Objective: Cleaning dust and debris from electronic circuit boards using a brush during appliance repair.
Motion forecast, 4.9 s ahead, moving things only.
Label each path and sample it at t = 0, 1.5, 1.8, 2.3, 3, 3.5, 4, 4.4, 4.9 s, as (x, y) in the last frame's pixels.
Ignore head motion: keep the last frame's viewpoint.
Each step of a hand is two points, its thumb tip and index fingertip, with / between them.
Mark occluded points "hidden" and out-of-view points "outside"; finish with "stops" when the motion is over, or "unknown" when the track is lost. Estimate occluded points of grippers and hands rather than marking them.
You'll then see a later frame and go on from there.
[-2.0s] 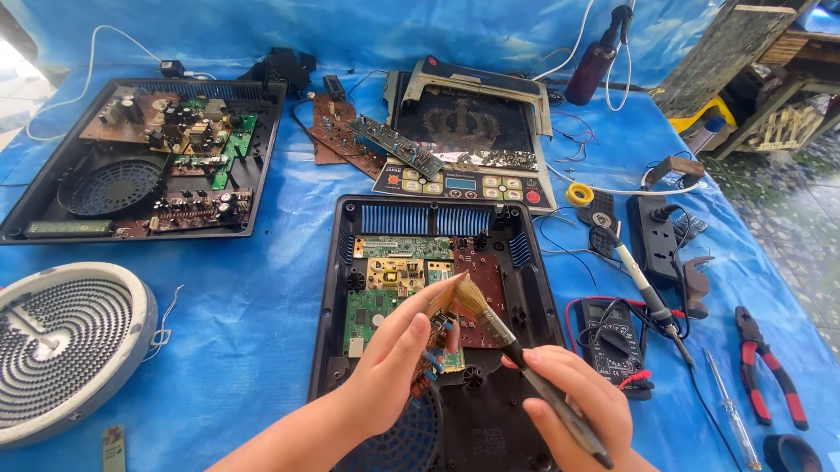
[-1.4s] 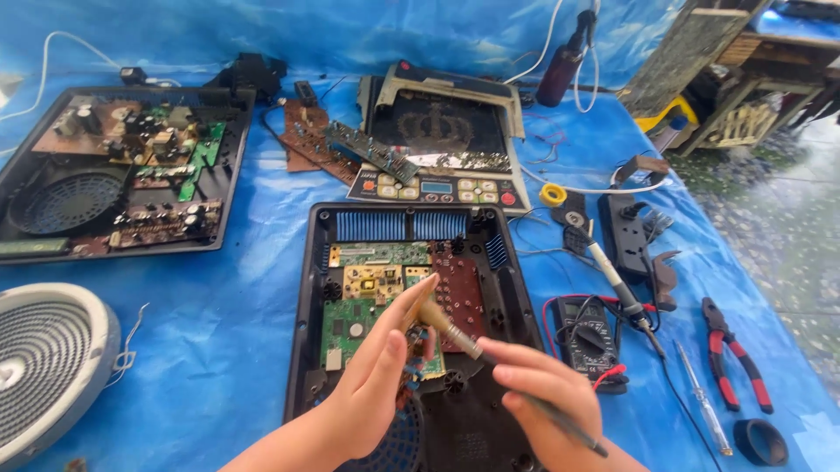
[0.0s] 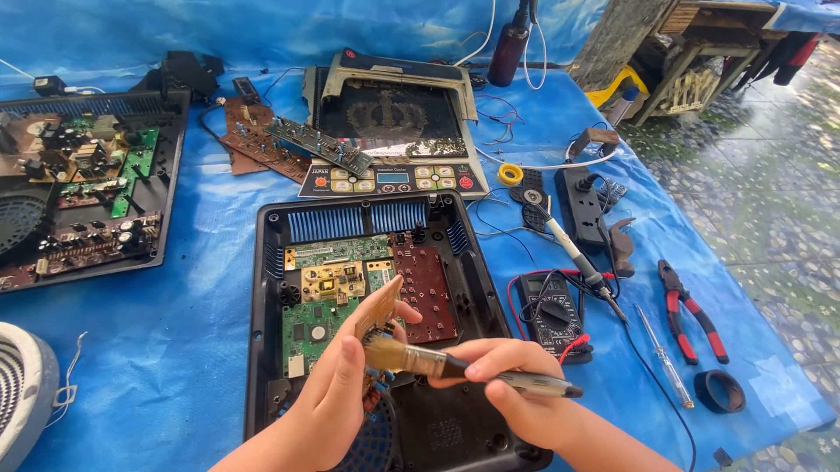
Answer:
paintbrush with dark handle: (470, 371) (459, 369) (455, 384) (425, 411) (439, 406) (448, 398) (449, 409) outside (400, 468)
tan circuit board with green underside: (378, 341) (353, 346) (342, 343) (328, 334) (309, 326) (307, 326) (326, 331) (316, 323) (316, 321)
left hand: (350, 333)/(403, 282) (316, 342)/(362, 269) (303, 332)/(348, 270) (285, 315)/(328, 259) (246, 306)/(284, 250) (245, 307)/(289, 255) (264, 291)/(315, 253) (240, 293)/(276, 253) (240, 293)/(275, 256)
right hand: (492, 380)/(471, 372) (479, 395)/(449, 384) (464, 399)/(438, 397) (435, 431)/(403, 432) (449, 407)/(420, 423) (461, 398)/(430, 410) (467, 432)/(436, 416) outside outside

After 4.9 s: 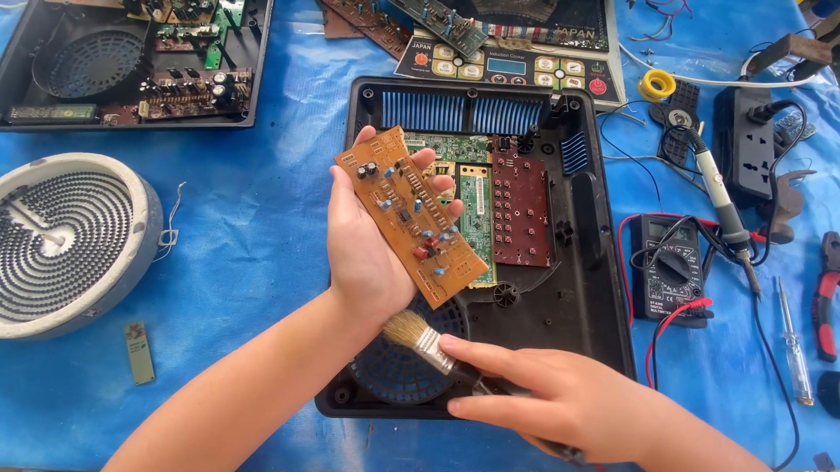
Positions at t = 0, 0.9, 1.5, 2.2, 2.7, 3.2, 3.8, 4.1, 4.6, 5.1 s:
paintbrush with dark handle: (483, 385) (537, 382) (600, 322) (566, 331) (595, 325) (650, 313) (589, 332) (584, 352) (558, 371) (553, 362)
tan circuit board with green underside: (411, 216) (422, 221) (455, 238) (463, 250) (473, 276) (475, 270) (472, 272) (465, 264) (450, 245) (428, 230)
left hand: (337, 168)/(377, 132) (363, 156)/(415, 127) (414, 189)/(472, 161) (439, 197)/(498, 174) (479, 220)/(534, 183) (465, 206)/(527, 169) (456, 206)/(528, 183) (441, 195)/(505, 175) (424, 187)/(472, 160) (381, 171)/(430, 139)
right hand: (497, 414)/(457, 398) (567, 427)/(517, 409) (625, 323)/(578, 302) (577, 362)/(544, 320) (622, 366)/(581, 316) (700, 334)/(646, 301) (621, 389)/(575, 333) (628, 418)/(568, 352) (593, 420)/(526, 364) (568, 391)/(515, 357)

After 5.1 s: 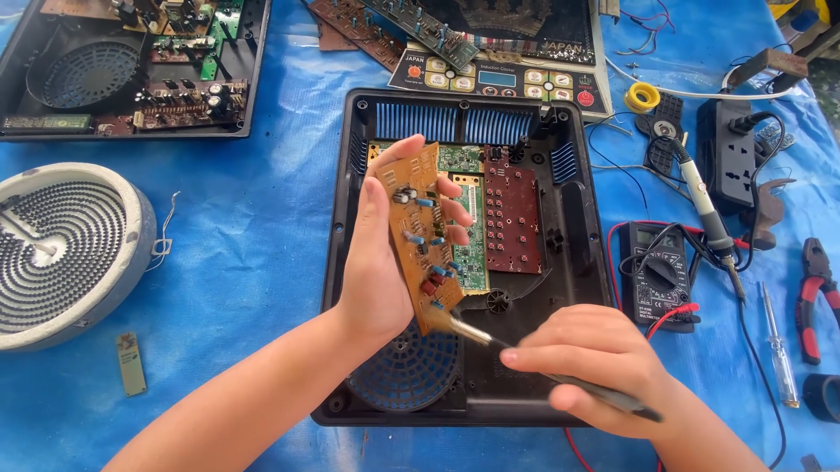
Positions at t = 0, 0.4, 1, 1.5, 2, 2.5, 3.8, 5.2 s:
paintbrush with dark handle: (543, 366) (576, 332) (580, 330) (591, 330) (555, 299) (548, 291) (558, 339) (553, 326)
tan circuit board with green underside: (420, 237) (418, 232) (420, 233) (427, 239) (434, 241) (448, 255) stops
left hand: (374, 180)/(422, 149) (358, 175)/(411, 138) (361, 176)/(416, 144) (377, 179)/(436, 151) (393, 185)/(452, 161) (409, 184)/(471, 173) (427, 201)/(495, 184) (420, 191)/(490, 201)
right hand: (558, 394)/(507, 362) (603, 336)/(543, 326) (604, 324)/(550, 321) (621, 347)/(565, 322) (559, 349)/(541, 300) (551, 342)/(538, 291) (564, 355)/(537, 325) (566, 364)/(539, 315)

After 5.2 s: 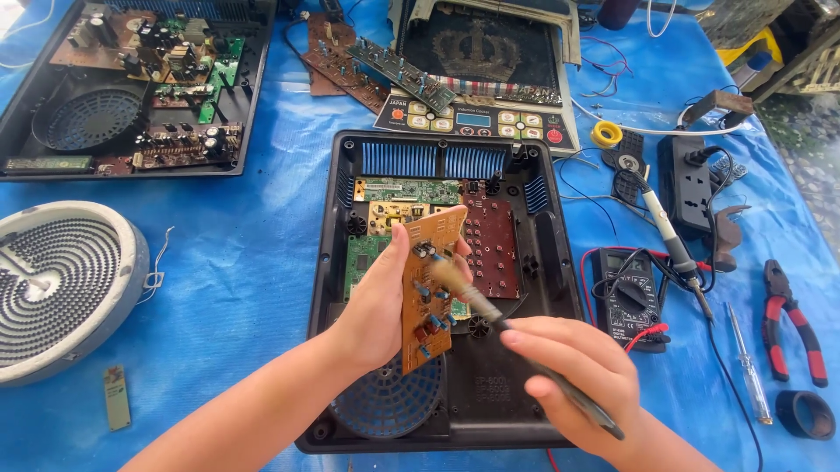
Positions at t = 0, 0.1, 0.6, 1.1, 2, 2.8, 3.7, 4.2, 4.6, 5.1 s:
paintbrush with dark handle: (525, 349) (510, 355) (525, 342) (537, 346) (555, 351) (517, 357) (527, 341) (520, 384) (536, 380) (552, 368)
tan circuit board with green underside: (429, 288) (427, 285) (429, 287) (421, 282) (422, 288) (414, 309) (428, 309) (421, 306) stops
left hand: (400, 226)/(465, 234) (397, 221)/(461, 244) (400, 227)/(465, 247) (381, 215)/(441, 204) (377, 209)/(427, 215) (382, 206)/(456, 224) (400, 223)/(451, 196) (366, 225)/(448, 212) (366, 226)/(448, 217) (367, 227)/(450, 223)
right hand: (536, 383)/(512, 339) (522, 388)/(490, 346) (540, 377)/(511, 334) (556, 351)/(512, 335) (598, 353)/(529, 342) (565, 385)/(503, 351) (547, 375)/(507, 325) (542, 416)/(488, 364) (553, 409)/(513, 360) (588, 399)/(531, 343)

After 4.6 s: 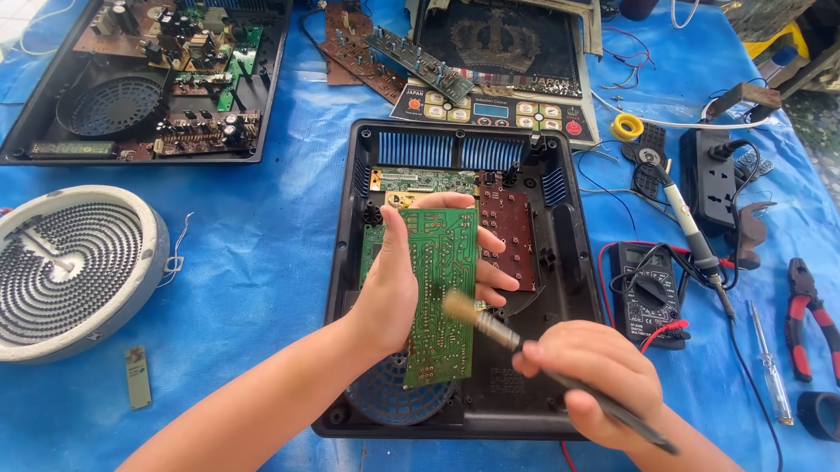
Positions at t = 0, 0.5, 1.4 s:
paintbrush with dark handle: (556, 371) (573, 359) (578, 333)
left hand: (388, 211)/(469, 205) (390, 212)/(471, 211) (448, 258)/(468, 212)
right hand: (575, 400)/(532, 351) (611, 391)/(550, 335) (611, 375)/(573, 314)

